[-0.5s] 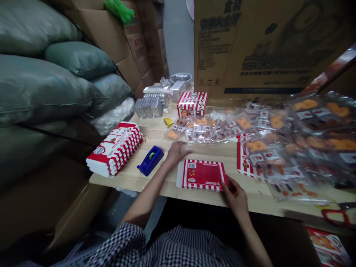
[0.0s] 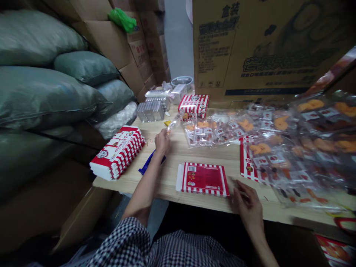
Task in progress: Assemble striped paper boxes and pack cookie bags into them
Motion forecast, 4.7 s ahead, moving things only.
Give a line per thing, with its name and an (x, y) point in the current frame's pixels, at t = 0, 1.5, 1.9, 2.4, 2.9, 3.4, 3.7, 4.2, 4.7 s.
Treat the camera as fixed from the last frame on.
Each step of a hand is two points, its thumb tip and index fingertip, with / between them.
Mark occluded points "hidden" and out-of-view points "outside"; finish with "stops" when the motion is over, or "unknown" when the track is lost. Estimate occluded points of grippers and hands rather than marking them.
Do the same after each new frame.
red and white striped paper box: (202, 179) (205, 187) (209, 198) (209, 198) (209, 197) (210, 196) (210, 198) (209, 195) (205, 191)
clear cookie bag: (174, 124) (156, 196) (160, 202) (163, 201) (163, 201) (166, 203) (171, 205) (174, 198) (177, 189)
left hand: (168, 134)/(169, 131) (151, 185)/(151, 177) (156, 191)/(155, 179) (159, 192)/(154, 184) (158, 191)/(153, 183) (161, 197)/(155, 191) (168, 199)/(164, 190) (164, 195)/(163, 187) (171, 186)/(170, 181)
right hand: (236, 191)/(237, 181) (205, 202)/(191, 172) (210, 217)/(193, 189) (208, 215)/(192, 187) (209, 213)/(192, 188) (209, 212)/(193, 187) (208, 215)/(192, 192) (205, 210)/(192, 185) (201, 206)/(189, 181)

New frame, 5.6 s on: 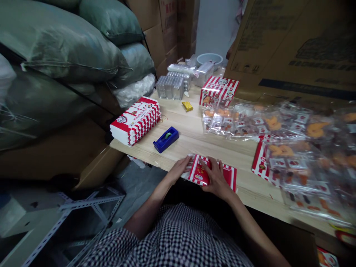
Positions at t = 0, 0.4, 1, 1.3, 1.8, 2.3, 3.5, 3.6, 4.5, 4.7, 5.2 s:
red and white striped paper box: (212, 174) (217, 169) (212, 184) (209, 189) (210, 193) (207, 199) (207, 199) (207, 199) (209, 200) (208, 201) (208, 197)
left hand: (191, 157)/(196, 158) (203, 158)/(202, 149) (211, 164)/(205, 150) (204, 167)/(204, 159) (197, 169)/(197, 160) (201, 172)/(207, 172) (199, 169)/(198, 171) (199, 169)/(199, 173) (220, 181)/(227, 176) (223, 186)/(225, 179) (198, 165)/(200, 162)
right hand: (204, 184)/(199, 160) (204, 176)/(212, 152) (228, 176)/(237, 161) (221, 179)/(232, 167) (224, 180)/(229, 170) (221, 185)/(228, 173) (225, 180)/(226, 176) (226, 179)/(225, 175) (222, 180)/(225, 174) (222, 181)/(223, 176) (224, 180)/(223, 178)

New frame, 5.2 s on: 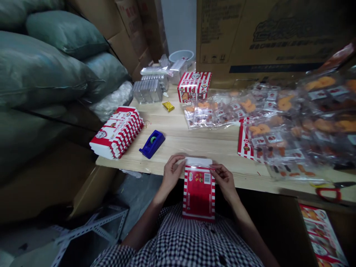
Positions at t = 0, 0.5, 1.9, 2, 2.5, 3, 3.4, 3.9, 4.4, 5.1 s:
left hand: (184, 162)/(186, 158) (185, 166)/(183, 161) (189, 166)/(186, 154) (191, 167)/(192, 159) (197, 168)/(197, 170) (201, 167)/(204, 166) (201, 166)/(203, 166) (202, 168)/(203, 169) (194, 172)/(200, 166) (190, 169)/(192, 171)
right hand: (211, 170)/(211, 168) (210, 170)/(210, 168) (212, 169)/(213, 171) (212, 169)/(214, 168) (212, 170)/(211, 173) (208, 168)/(206, 167) (208, 167)/(206, 167) (210, 170)/(207, 169) (219, 177)/(213, 173) (214, 177)/(208, 173)

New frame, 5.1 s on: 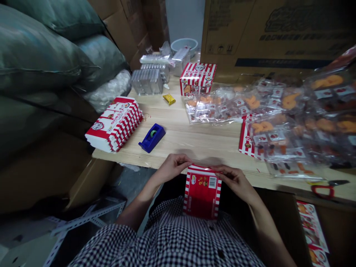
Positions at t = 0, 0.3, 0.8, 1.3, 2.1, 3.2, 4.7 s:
red and white striped paper box: (202, 192) (202, 192) (202, 192) (200, 194) (199, 193) (204, 193) (204, 158)
left hand: (193, 164)/(194, 166) (192, 165)/(192, 167) (194, 166)/(193, 166) (189, 170)/(188, 168) (188, 174)/(188, 171) (198, 170)/(199, 168) (145, 141)/(144, 144)
right hand: (216, 173)/(210, 169) (214, 173)/(208, 168) (211, 171)/(206, 166) (207, 173)/(202, 167) (206, 174)/(203, 169) (200, 169)/(201, 172) (220, 161)/(218, 152)

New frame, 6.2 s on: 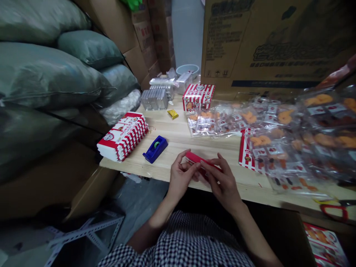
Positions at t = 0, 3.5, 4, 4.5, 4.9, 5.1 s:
red and white striped paper box: (122, 131) (122, 132) (167, 146) (205, 176) (212, 187) (213, 187)
left hand: (199, 164)/(190, 150) (129, 140)/(124, 143) (143, 157)/(150, 155) (199, 177)/(196, 162) (206, 187)/(210, 172) (206, 190)/(206, 169)

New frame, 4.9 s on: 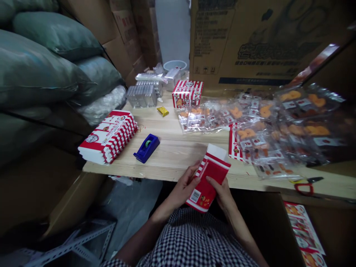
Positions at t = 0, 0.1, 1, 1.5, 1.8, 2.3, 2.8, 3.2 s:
red and white striped paper box: (208, 180) (208, 180) (196, 173) (195, 178) (199, 176) stops
left hand: (203, 180)/(204, 166) (203, 184)/(201, 163) (196, 168)/(190, 160) (191, 170)/(191, 164) (193, 171)/(194, 162) (187, 164)/(187, 155) (186, 164)/(185, 153) (185, 161)/(182, 146)
right hand: (206, 177)/(208, 168) (208, 177)/(208, 169) (202, 176)/(208, 160) (204, 178)/(208, 167) (209, 169)/(211, 159) (206, 171)/(211, 157) (209, 170)/(216, 154) (212, 162)/(214, 149)

